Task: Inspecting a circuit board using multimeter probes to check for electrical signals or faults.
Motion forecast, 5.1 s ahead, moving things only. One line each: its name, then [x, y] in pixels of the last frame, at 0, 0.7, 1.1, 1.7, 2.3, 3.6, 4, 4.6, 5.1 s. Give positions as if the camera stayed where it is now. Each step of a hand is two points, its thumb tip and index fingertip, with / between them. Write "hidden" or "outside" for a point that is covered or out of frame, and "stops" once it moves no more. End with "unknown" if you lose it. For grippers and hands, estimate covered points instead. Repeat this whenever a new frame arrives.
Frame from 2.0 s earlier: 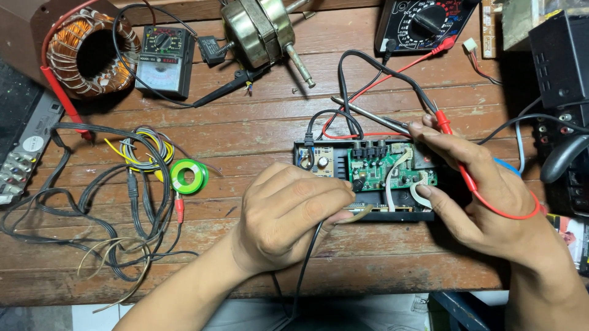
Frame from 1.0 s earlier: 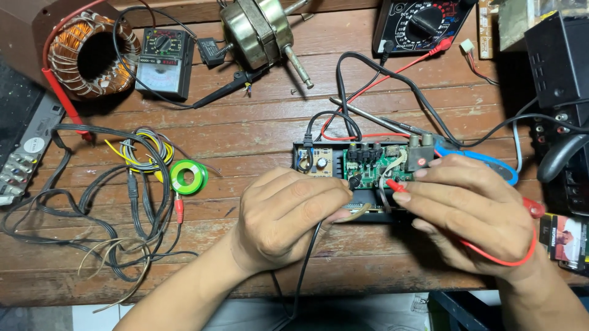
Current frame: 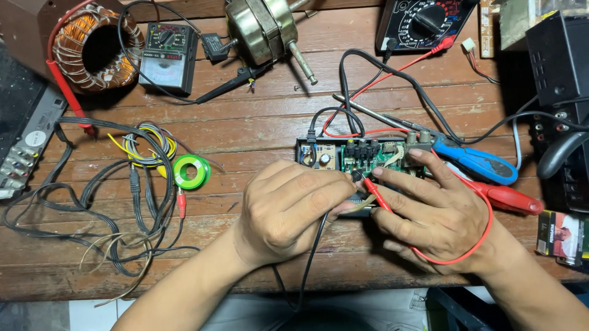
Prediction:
small magnifying lens with yellowish rim: [361, 205] [361, 203] [361, 202] [360, 202] [361, 202] [360, 193] stops
left hand: [344, 202]/[352, 188] [343, 200]/[352, 188] [347, 201]/[350, 187] [346, 200]/[348, 188] [347, 200]/[350, 187] [346, 188]/[350, 183] [349, 190]/[350, 183] stops
right hand: [385, 243]/[378, 215] [384, 249]/[374, 205] [381, 249]/[371, 205] [382, 249]/[372, 204] [382, 248]/[371, 204] [394, 215]/[377, 201] [396, 216]/[374, 200] stops

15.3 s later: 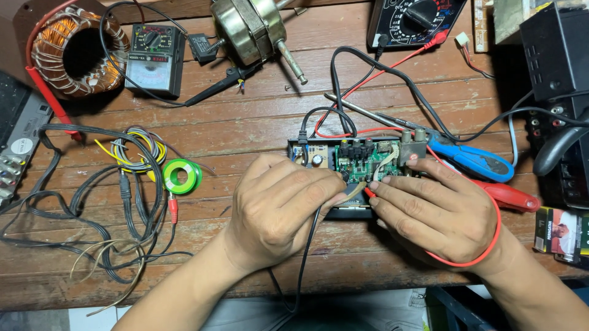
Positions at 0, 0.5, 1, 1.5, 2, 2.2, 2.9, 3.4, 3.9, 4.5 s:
red multimeter probe: [372, 195] [372, 195] [372, 195] [375, 197] [442, 157] [439, 148] [448, 139] stops
small magnifying lens with yellowish rim: [354, 193] [355, 193] [353, 194] [353, 194] [351, 205] [354, 206] [350, 212] [353, 213] [345, 211] [339, 210]
left hand: [338, 193]/[341, 184] [338, 193]/[341, 184] [338, 193]/[341, 184] [338, 194]/[342, 185] [340, 200]/[342, 188] [339, 202]/[343, 189] [338, 205]/[341, 195] [340, 207]/[340, 197] [334, 205]/[336, 197] [329, 205]/[330, 197]
right hand: [384, 216]/[373, 203] [384, 214]/[373, 203] [385, 215]/[373, 202] [385, 228]/[376, 207] [407, 180]/[407, 156] [403, 183]/[409, 147] [419, 176]/[421, 123] stops

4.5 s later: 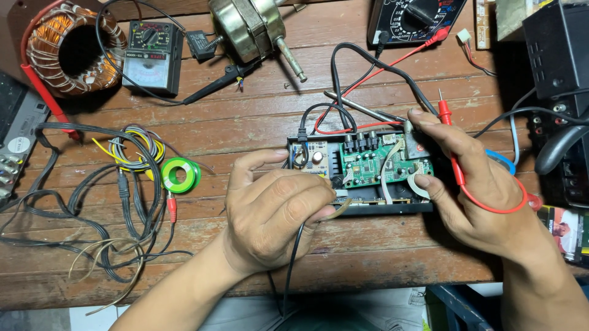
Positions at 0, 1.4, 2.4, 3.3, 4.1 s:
red multimeter probe: [451, 139] [452, 139] [455, 140] [459, 143] [462, 145]
black multimeter probe: [336, 183] [336, 181] [337, 183] [348, 185] [355, 215]
small magnifying lens with yellowish rim: [340, 211] [341, 211] [343, 212] [346, 234] [358, 279]
left hand: [329, 205]/[330, 197] [329, 206]/[330, 198] [331, 208]/[331, 199] [339, 227]/[344, 207] [362, 224]/[360, 239]
right hand: [421, 176]/[425, 122] [420, 176]/[427, 123] [418, 178]/[432, 125] [413, 178]/[435, 125] [415, 181]/[438, 126]

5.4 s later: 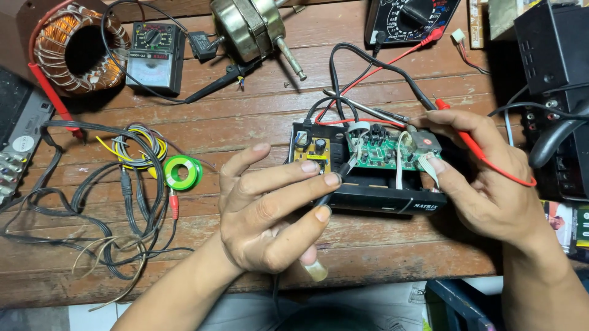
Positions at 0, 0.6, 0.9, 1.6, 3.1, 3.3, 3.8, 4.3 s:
black multimeter probe: [333, 187] [359, 232] [353, 213] hidden [369, 202] [363, 210] [353, 213] [353, 213]
green circuit board: [392, 150] [386, 156] [385, 156] [387, 159] [389, 184] [386, 183] [385, 185] [383, 187]
open black device case: [370, 173] [362, 174] [362, 177] [362, 177] [365, 202] stops
small magnifying lens with yellowish rim: [316, 270] [355, 306] [360, 274] [353, 253] [363, 227] [362, 231] [357, 221] [358, 221]
left hand: [309, 265]/[321, 218] [361, 244]/[367, 228] [360, 220]/[364, 232] [347, 251]/[352, 207] [330, 230]/[357, 209] [328, 235]/[357, 214] [345, 224]/[350, 217] [339, 231]/[349, 214]
right hand: [433, 160]/[434, 116] [416, 174]/[433, 119] [415, 176]/[433, 118] [411, 180]/[437, 116] [414, 177]/[426, 120] [416, 179]/[425, 122] [416, 178]/[428, 122] [411, 184]/[431, 120]

